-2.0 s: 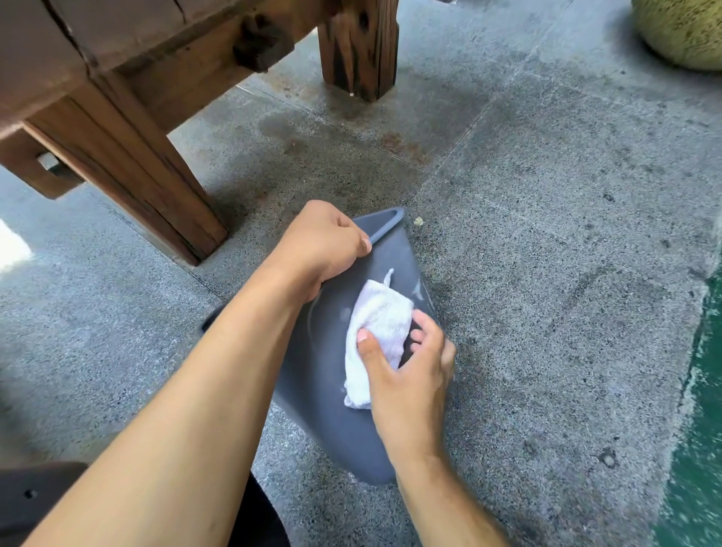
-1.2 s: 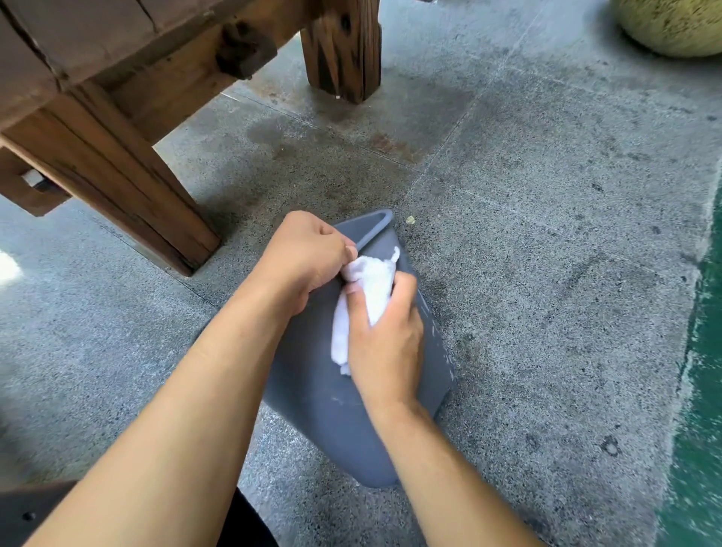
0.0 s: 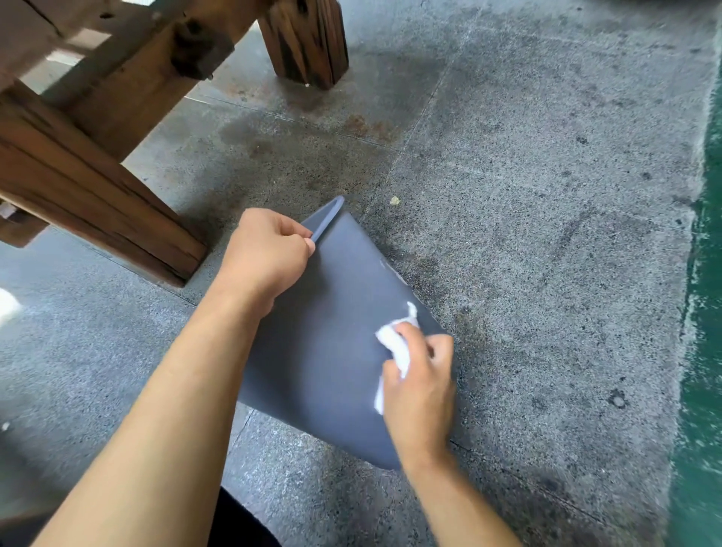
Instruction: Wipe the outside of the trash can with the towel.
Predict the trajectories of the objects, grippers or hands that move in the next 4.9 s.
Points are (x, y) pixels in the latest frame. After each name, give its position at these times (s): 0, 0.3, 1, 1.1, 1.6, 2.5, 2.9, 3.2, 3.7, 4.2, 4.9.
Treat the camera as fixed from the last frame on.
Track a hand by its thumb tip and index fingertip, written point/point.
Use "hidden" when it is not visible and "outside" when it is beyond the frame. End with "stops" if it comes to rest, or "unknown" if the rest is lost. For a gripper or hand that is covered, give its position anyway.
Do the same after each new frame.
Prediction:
gray plastic trash can: (327, 338) (328, 346) (334, 385) (335, 385) (350, 387) (384, 338) (399, 296) (457, 282) (404, 294) (402, 292) (399, 301)
white towel: (394, 352) (461, 388) (371, 301) (394, 331) (479, 407) (513, 354) (427, 230) (393, 241) (504, 266) (478, 272) (458, 255)
left hand: (312, 241)/(318, 241) (306, 240)/(307, 257) (352, 248)/(318, 292) (349, 257)/(310, 296) (388, 233)/(371, 268) (370, 222)/(370, 262) (357, 190)/(410, 231) (358, 202)/(428, 253) (340, 213)/(365, 230) (348, 208)/(375, 218) (338, 195)/(377, 224)
right hand: (394, 365)/(391, 330) (465, 375)/(478, 354) (370, 285)/(387, 285) (409, 325)/(420, 319) (480, 400)/(493, 382) (524, 316)/(530, 316) (414, 221)/(421, 204) (370, 250)/(379, 233) (501, 273)/(506, 269) (488, 242)/(488, 227) (437, 243)/(440, 229)

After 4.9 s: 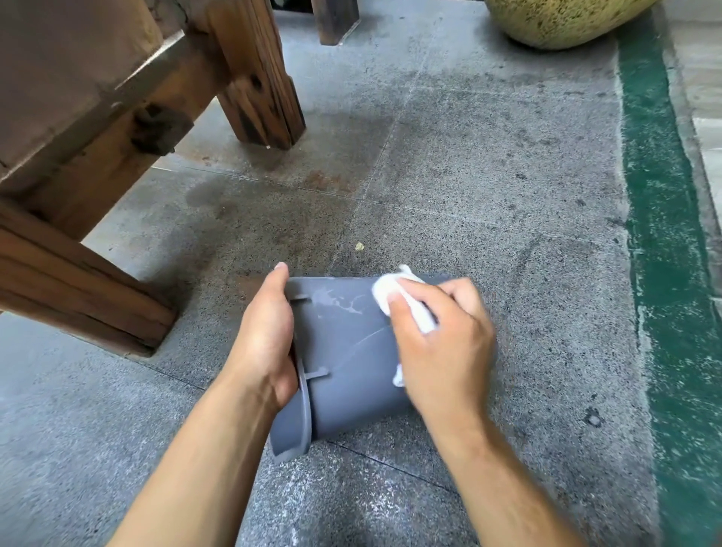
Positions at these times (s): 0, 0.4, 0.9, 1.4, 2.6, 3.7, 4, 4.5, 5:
gray plastic trash can: (359, 355) (372, 356) (378, 356) (382, 400) (381, 393) (350, 321) (344, 305) (282, 300) (296, 308)
white towel: (406, 307) (325, 300) (495, 316) (340, 303) (376, 335) (365, 286) (505, 349) (453, 393) (379, 463)
left hand: (289, 262)/(332, 283) (270, 266)/(314, 289) (289, 268)/(319, 292) (305, 261)/(342, 301) (352, 336)/(386, 318) (336, 341)/(351, 298) (303, 339)/(323, 305) (274, 349)/(292, 330) (299, 388)/(327, 366)
right hand: (386, 298)/(387, 284) (322, 299)/(335, 293) (500, 284)/(497, 293) (325, 279)/(325, 278) (358, 287)/(353, 283) (361, 294)/(362, 284) (504, 314)/(507, 323) (426, 369)/(405, 319) (346, 437)/(349, 369)

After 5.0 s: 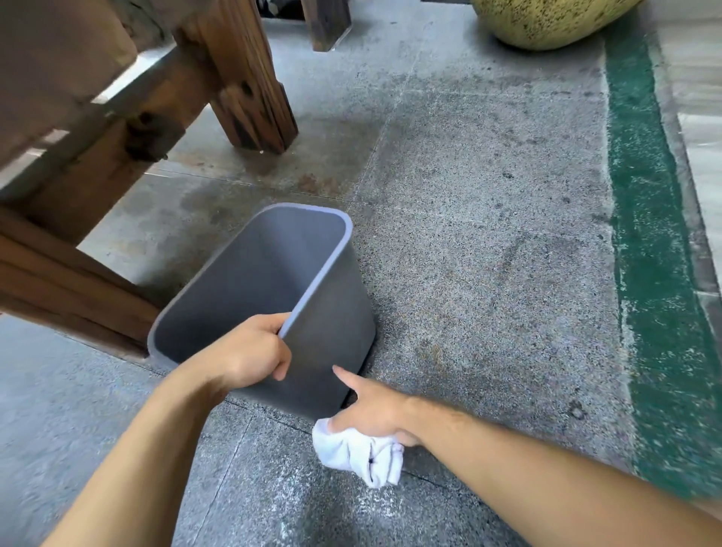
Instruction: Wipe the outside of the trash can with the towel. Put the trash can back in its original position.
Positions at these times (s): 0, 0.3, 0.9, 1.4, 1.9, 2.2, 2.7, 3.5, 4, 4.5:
white towel: (359, 453) (367, 460) (412, 376) (442, 309) (441, 443) outside hidden hidden hidden hidden
left hand: (275, 379)/(305, 359) (308, 391)/(325, 379) (388, 323)/(381, 335) (429, 284)/(440, 281) (430, 390)/(415, 394) outside/(342, 529) unknown
right hand: (326, 428)/(332, 364) (339, 431)/(338, 373) (399, 338)/(395, 337) (445, 260)/(418, 265) (458, 441)/(447, 440) outside unknown

